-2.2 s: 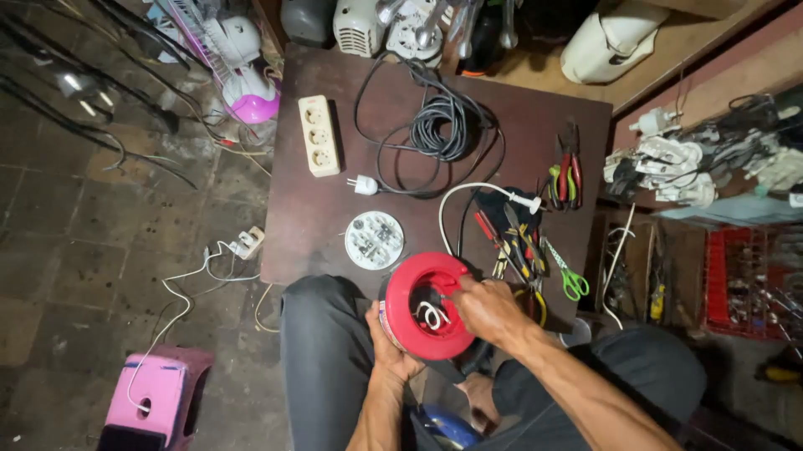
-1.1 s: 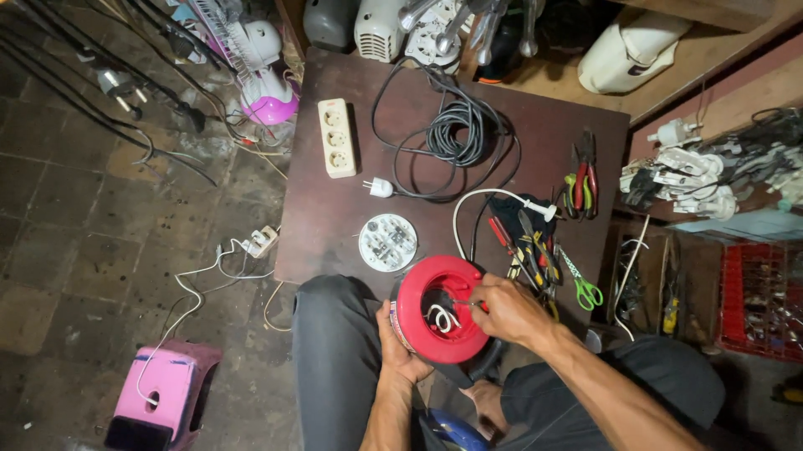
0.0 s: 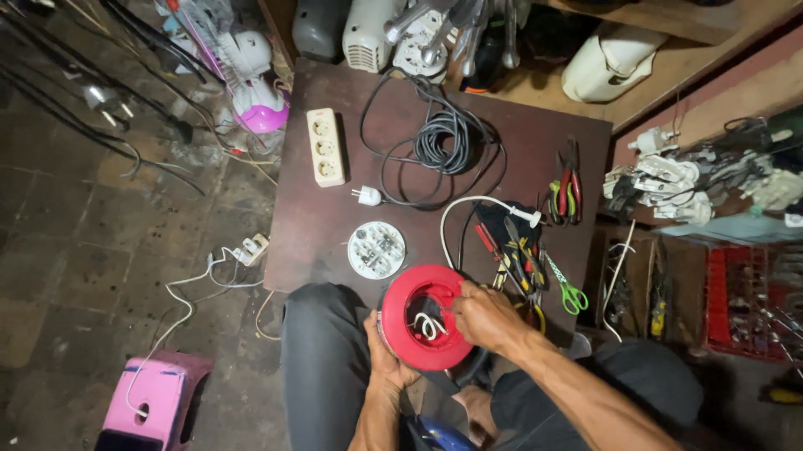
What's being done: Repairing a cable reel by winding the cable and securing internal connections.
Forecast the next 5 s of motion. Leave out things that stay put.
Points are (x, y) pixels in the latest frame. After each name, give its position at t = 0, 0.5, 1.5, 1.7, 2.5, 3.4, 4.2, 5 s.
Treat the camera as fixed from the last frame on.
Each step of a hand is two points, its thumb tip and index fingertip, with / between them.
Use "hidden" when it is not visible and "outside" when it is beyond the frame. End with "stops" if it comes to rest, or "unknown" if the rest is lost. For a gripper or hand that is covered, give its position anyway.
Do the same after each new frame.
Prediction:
small screwdriver: (449, 308) (455, 320) (448, 322) (448, 323) (457, 327) hidden (452, 333) hidden
left hand: (374, 311)/(411, 311) (375, 311)/(410, 306) (373, 312)/(408, 306) (373, 312)/(411, 307) (378, 310)/(414, 303) (379, 318)/(412, 315) (380, 315)/(421, 311) (428, 351)/(421, 341)
right hand: (462, 316)/(455, 314) (466, 328)/(461, 324) (458, 331)/(457, 328) (461, 331)/(456, 328) (463, 329)/(463, 325) (452, 355)/(456, 357) (464, 333)/(460, 333) (444, 358)/(442, 348)

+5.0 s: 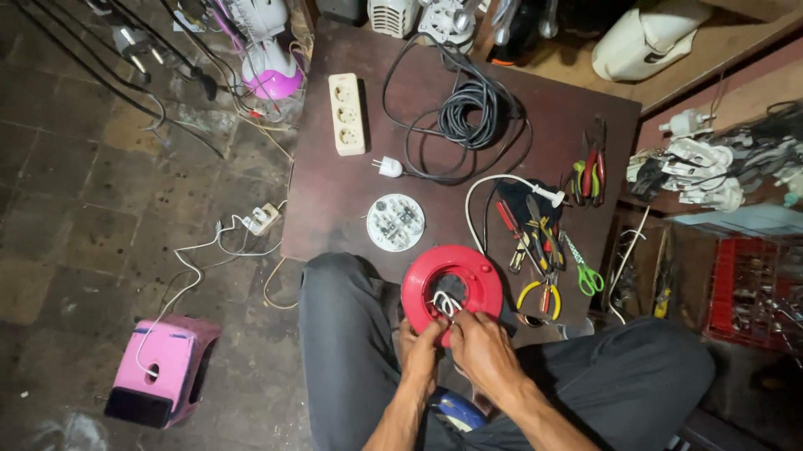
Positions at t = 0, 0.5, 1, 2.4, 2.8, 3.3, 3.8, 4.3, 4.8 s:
left hand: (439, 324)/(431, 314) (436, 327)/(425, 312) (437, 329)/(429, 317) (436, 326)/(429, 318) (437, 326)/(429, 315) (437, 327)/(428, 311) (436, 323)/(428, 310) (447, 323)/(425, 311) (458, 327)/(420, 302)
right hand: (458, 332)/(455, 322) (458, 324)/(459, 327) (455, 326)/(455, 327) (440, 327)/(448, 334) (439, 327)/(447, 337) (439, 327)/(447, 336) (452, 328)/(442, 341) (492, 314)/(492, 305) (485, 311)/(481, 298)

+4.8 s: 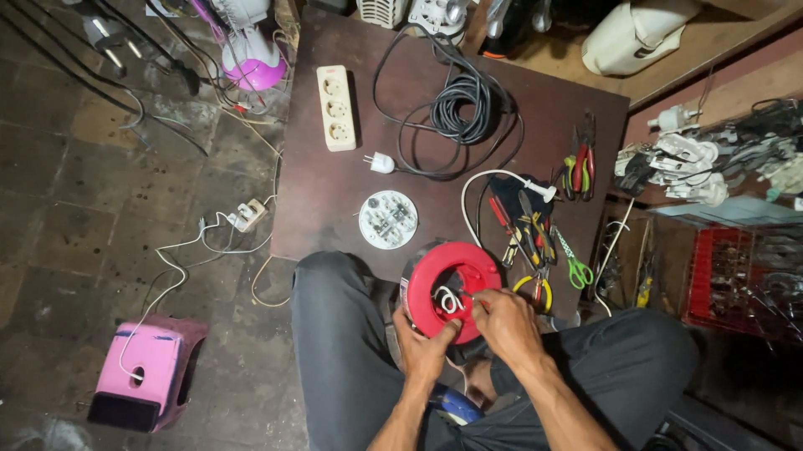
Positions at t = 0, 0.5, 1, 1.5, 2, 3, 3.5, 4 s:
small screwdriver: (469, 296) (465, 295) (470, 310) (464, 309) (464, 306) (479, 307) (485, 316) (487, 312)
left hand: (453, 326)/(414, 300) (448, 326)/(411, 296) (443, 321)/(410, 295) (457, 315)/(412, 291) (448, 327)/(414, 290) (445, 331)/(432, 295) (444, 330)/(429, 293) (443, 325)/(427, 288)
right hand: (480, 309)/(476, 296) (473, 307)/(471, 302) (476, 319)/(474, 309) (467, 312)/(465, 310) (473, 312)/(470, 309) (482, 327)/(481, 313) (483, 321)/(478, 304) (484, 322)/(484, 308)

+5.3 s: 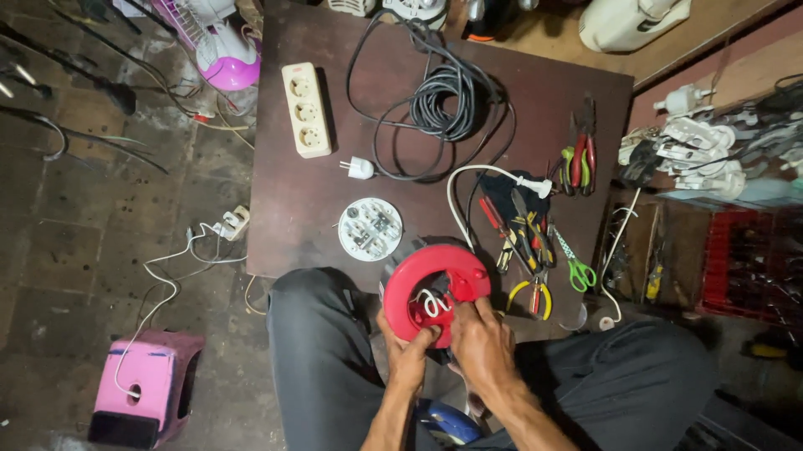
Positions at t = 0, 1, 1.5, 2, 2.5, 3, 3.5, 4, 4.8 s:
small screwdriver: (449, 301) (458, 298) (451, 293) (456, 298) (466, 284) (465, 283) (467, 283) stops
left hand: (431, 335)/(400, 298) (435, 326)/(396, 301) (433, 322)/(392, 300) (436, 317)/(397, 294) (433, 320)/(398, 292) (432, 316)/(398, 289) (435, 317)/(401, 290) stops
right hand: (461, 322)/(455, 307) (468, 316)/(464, 305) (464, 312)/(461, 311) (466, 314)/(465, 303) (475, 301)/(473, 288) (474, 297)/(472, 288) (478, 296)/(475, 287) (480, 291)/(477, 291) (486, 289)/(481, 289)

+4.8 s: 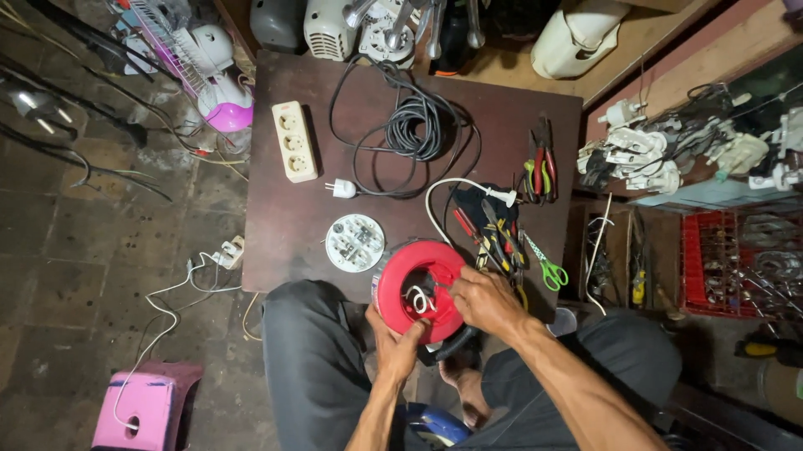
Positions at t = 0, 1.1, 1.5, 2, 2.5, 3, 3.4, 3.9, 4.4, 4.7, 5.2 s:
small screwdriver: (447, 286) (446, 284) (447, 284) (445, 285) (444, 285) (444, 282) (433, 278) stops
right hand: (460, 294)/(456, 295) (457, 295)/(452, 287) (459, 296)/(453, 285) (459, 296)/(452, 286) (458, 297)/(452, 287) (456, 292)/(451, 282) (446, 289)/(438, 278) stops

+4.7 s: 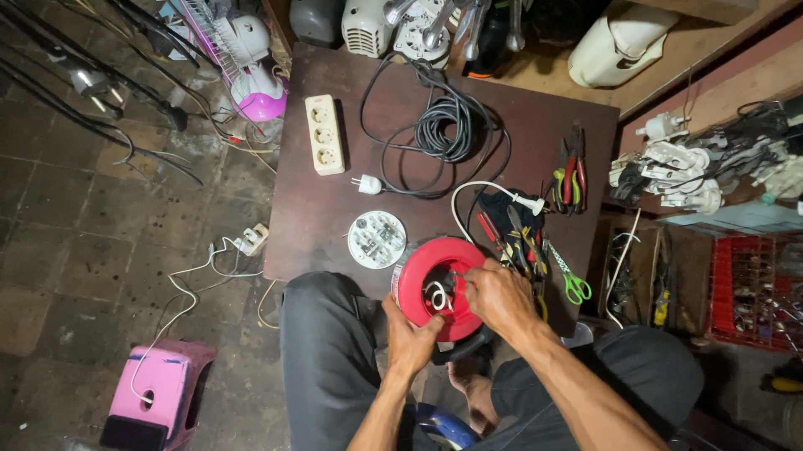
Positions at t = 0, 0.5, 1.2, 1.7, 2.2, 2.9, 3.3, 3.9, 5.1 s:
left hand: (438, 319)/(401, 289) (437, 318)/(402, 290) (436, 317)/(402, 289) (436, 317)/(403, 288) (435, 318)/(404, 287) (436, 315)/(404, 283) (437, 314)/(407, 281) (440, 306)/(414, 277) (436, 296)/(408, 268)

